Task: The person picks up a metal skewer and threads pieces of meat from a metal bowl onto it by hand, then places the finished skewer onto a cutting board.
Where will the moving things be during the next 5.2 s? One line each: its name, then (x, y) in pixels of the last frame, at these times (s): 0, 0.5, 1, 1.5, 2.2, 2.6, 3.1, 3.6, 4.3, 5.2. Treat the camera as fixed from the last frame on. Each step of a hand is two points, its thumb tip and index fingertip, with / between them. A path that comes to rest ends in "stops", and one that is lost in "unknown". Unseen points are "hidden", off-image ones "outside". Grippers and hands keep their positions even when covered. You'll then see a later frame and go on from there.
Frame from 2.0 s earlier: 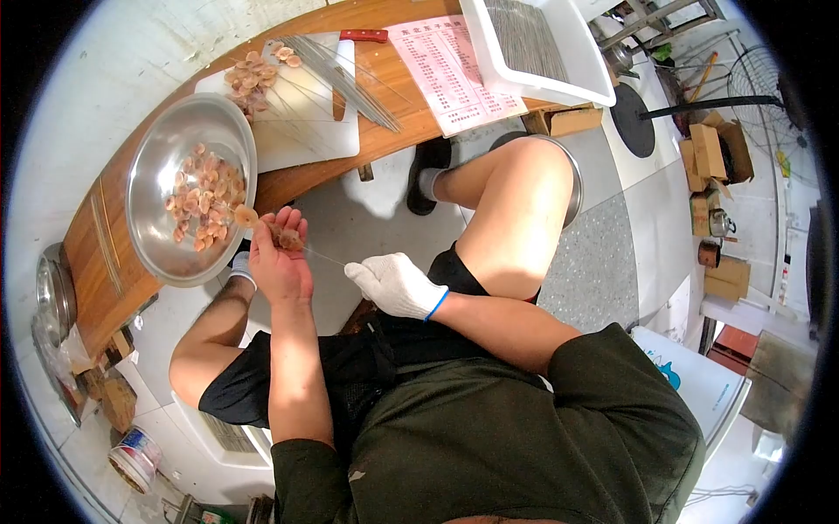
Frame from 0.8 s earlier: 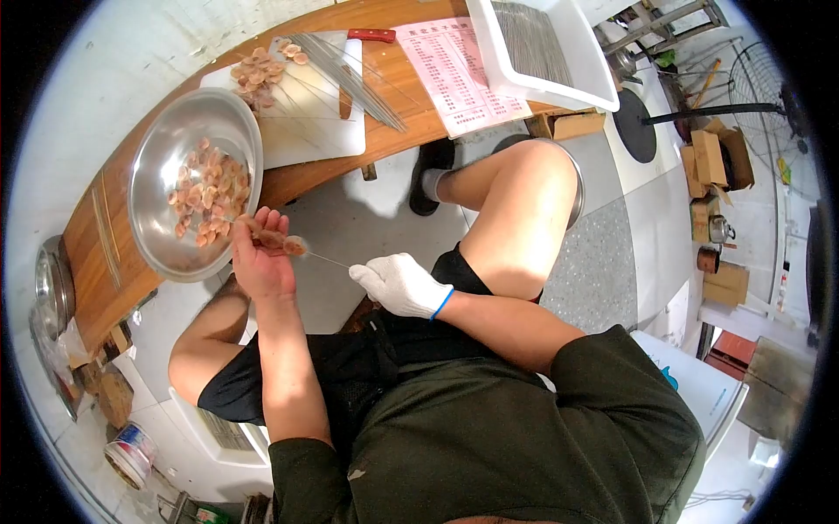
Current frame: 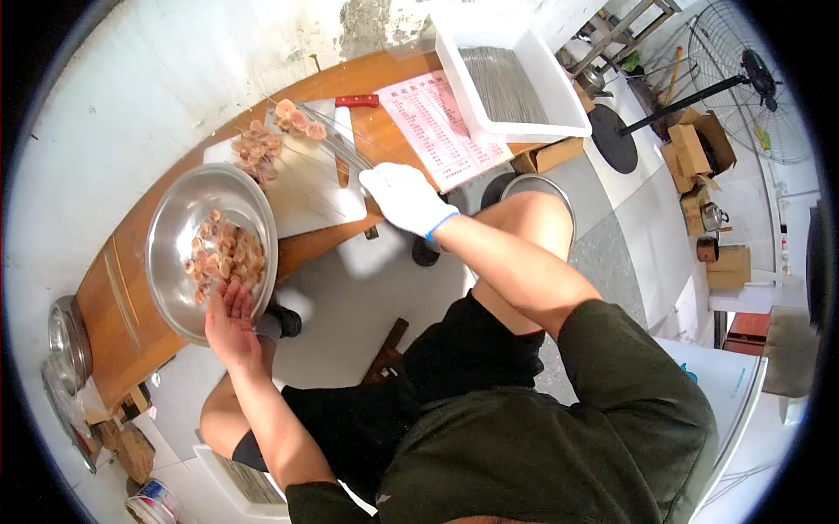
metal skewer loaded with meat: (328, 141) (305, 138) stops
thin metal skewer: hidden hidden hidden hidden (287, 229) (271, 266) (266, 280) (267, 289) (277, 288) (261, 278)
small bunch of metal skewers: hidden hidden hidden (333, 138) (289, 219) (273, 261) (268, 272) (266, 274) (284, 268) (334, 146)
left hand: (213, 294)/(222, 281) (197, 306)/(204, 294) (202, 296)/(210, 283) (205, 295)/(215, 284) (263, 246)/(269, 234) (261, 269)/(265, 259) (262, 277)/(268, 275) (259, 282)/(258, 277) (269, 280)/(269, 270) (281, 279)/(282, 273)
right hand: (366, 181)/(373, 193) (322, 161)/(334, 167) (351, 156)/(363, 150) (359, 144)/(366, 147) (353, 247)/(351, 264) (352, 294)/(356, 305) (351, 296)/(357, 307) (351, 298)/(355, 307) (357, 299)/(356, 307) (371, 158)/(376, 156)

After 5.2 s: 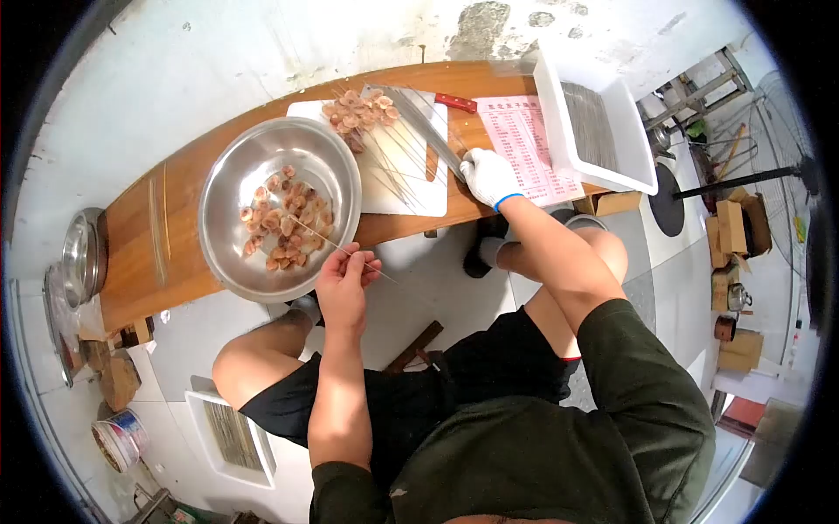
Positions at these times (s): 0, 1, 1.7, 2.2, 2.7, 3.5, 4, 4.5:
thin metal skewer: (337, 246) (361, 259) (368, 220) (371, 225) (374, 222) (369, 228) (368, 233) (361, 270)
slice of raw meat: hidden hidden hidden hidden hidden (268, 255) (263, 250) (266, 238)
left hand: (359, 253)/(359, 247) (350, 249)/(353, 243) (245, 212)/(246, 215) (246, 232)/(239, 229) (240, 228)/(241, 229) (272, 262)/(265, 256) (270, 254)/(264, 247) (257, 239)/(265, 229)
right hand: (466, 161)/(469, 161) (428, 300)/(413, 300) (433, 278)/(420, 266) (433, 276)/(419, 269) (435, 274)/(420, 267) (431, 278)/(418, 271) (431, 281)/(417, 276) (431, 307)/(417, 295)

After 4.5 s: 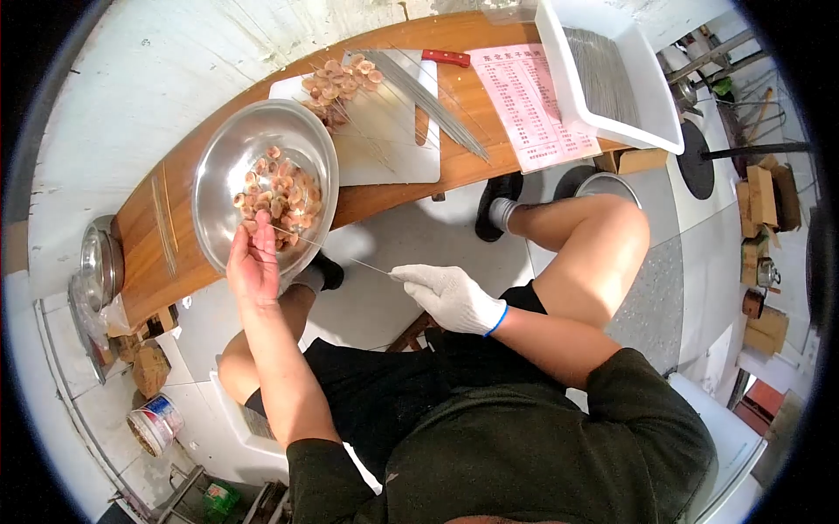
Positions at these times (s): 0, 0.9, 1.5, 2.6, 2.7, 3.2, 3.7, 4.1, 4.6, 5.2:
thin metal skewer: (337, 253) (344, 273) (344, 272) (346, 269) (345, 267) (344, 264) (339, 246) (357, 207) (347, 211) (335, 260)
slice of raw meat: (249, 227) (254, 239) (253, 239) (269, 235) (270, 234) (277, 234) (321, 231) (350, 202) (340, 206) (325, 256)
left hand: (240, 229)/(248, 218) (244, 242)/(252, 226) (243, 244)/(252, 228) (257, 240)/(268, 227) (258, 238)/(269, 226) (264, 236)/(277, 225) (313, 230)/(327, 222) (267, 228)/(267, 232) (280, 247)/(276, 234) (244, 233)/(253, 222)
right hand: (413, 288)/(400, 274) (425, 306)/(411, 290) (425, 305)/(413, 289) (424, 306)/(412, 292) (424, 302)/(412, 288) (421, 300)/(409, 286) (409, 289)/(398, 277) (423, 260)/(412, 250) (413, 261)/(403, 253) (410, 290)/(397, 277)

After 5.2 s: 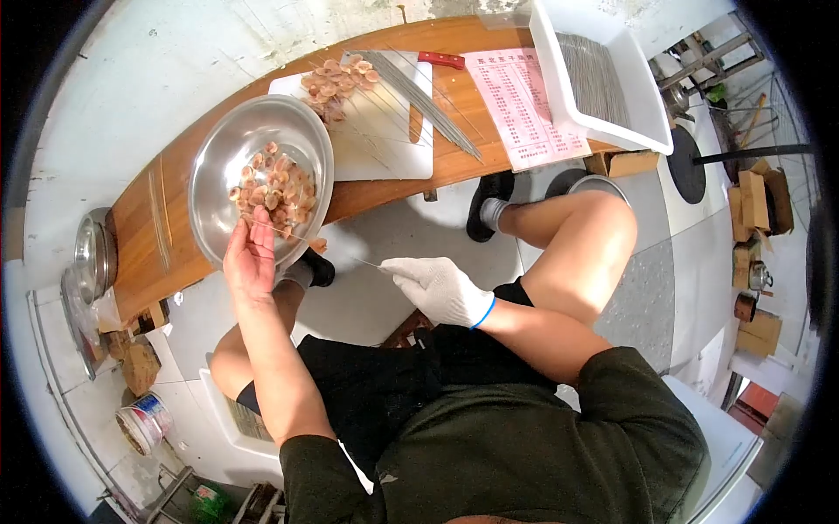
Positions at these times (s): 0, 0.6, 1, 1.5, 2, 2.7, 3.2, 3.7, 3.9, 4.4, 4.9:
left hand: (240, 222)/(248, 212) (240, 224)/(250, 211) (238, 224)/(246, 215) (240, 222)/(249, 212) (249, 217)/(256, 208) (241, 214)/(253, 202) (242, 212)/(251, 202) (215, 216)/(223, 206) (238, 221)/(246, 207) stops
right hand: (401, 279)/(389, 267) (412, 284)/(401, 269) (413, 285)/(402, 269) (415, 285)/(403, 271) (413, 287)/(402, 273) (408, 281)/(396, 267) (407, 287)/(394, 271) (419, 285)/(406, 270) stops

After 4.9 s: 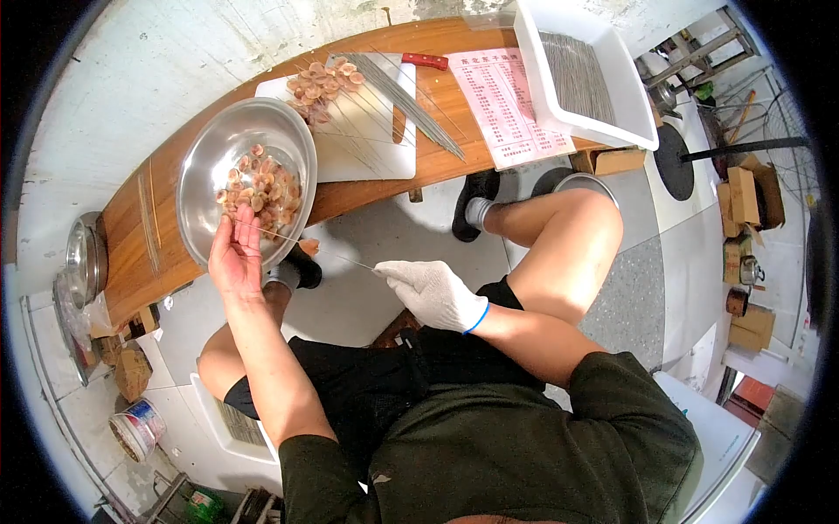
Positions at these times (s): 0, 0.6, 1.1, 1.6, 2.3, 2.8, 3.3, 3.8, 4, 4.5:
thin metal skewer: (317, 249) (318, 250) (318, 250) (316, 253) (312, 247) (311, 241) (313, 231) stops
slice of raw meat: (309, 246) (310, 246) (309, 246) (308, 249) (303, 243) (301, 235) (300, 223) (303, 217) (307, 231) (312, 227)
slice of raw meat: (232, 216) (235, 214) (233, 212) (235, 212) (239, 214) (261, 216) (287, 218) (291, 211) (289, 217) (298, 216)
left hand: (222, 221)/(230, 210) (226, 219)/(234, 208) (222, 215)/(233, 207) (226, 214)/(235, 212) (230, 215)/(243, 211) (257, 217)/(271, 209) (280, 219)/(293, 211) (308, 219)/(309, 210) (287, 218)/(296, 207) (296, 219)/(305, 209)
right hand: (397, 284)/(384, 268) (395, 286)/(383, 272) (395, 285)/(383, 271) (393, 291)/(381, 277) (387, 283)/(375, 269) (382, 282)/(372, 268) (382, 271)/(371, 261) stops

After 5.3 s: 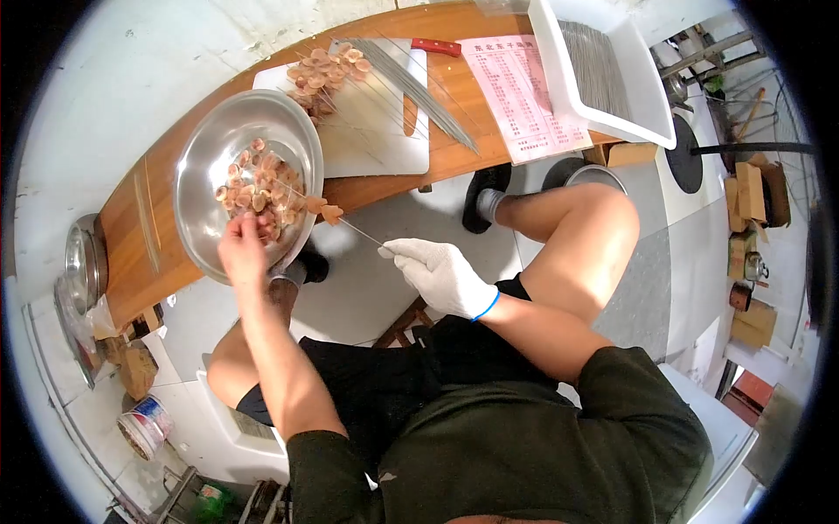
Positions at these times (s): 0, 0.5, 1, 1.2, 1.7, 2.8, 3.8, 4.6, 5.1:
thin metal skewer: (332, 215) (329, 214) (319, 246) (320, 257) stops
slice of raw meat: (332, 214) (328, 213) (320, 247) (323, 258) stops
slice of raw meat: (315, 204) (310, 204) (303, 241) (305, 254) stops
slice of raw meat: hidden (254, 219) (239, 216) (233, 226) (233, 229) (227, 228) (237, 231) stops
left hand: (248, 214)/(258, 214) (265, 225)/(261, 223) (234, 230)/(233, 217) (224, 235)/(231, 220) (225, 238)/(234, 217) (217, 236)/(226, 221) (228, 235)/(237, 222) (222, 238)/(235, 223) (231, 238)/(243, 226)
right hand: (402, 264)/(389, 256) (400, 258)/(386, 249) (401, 282)/(387, 270) (404, 289)/(390, 275) (401, 290)/(390, 275) stops

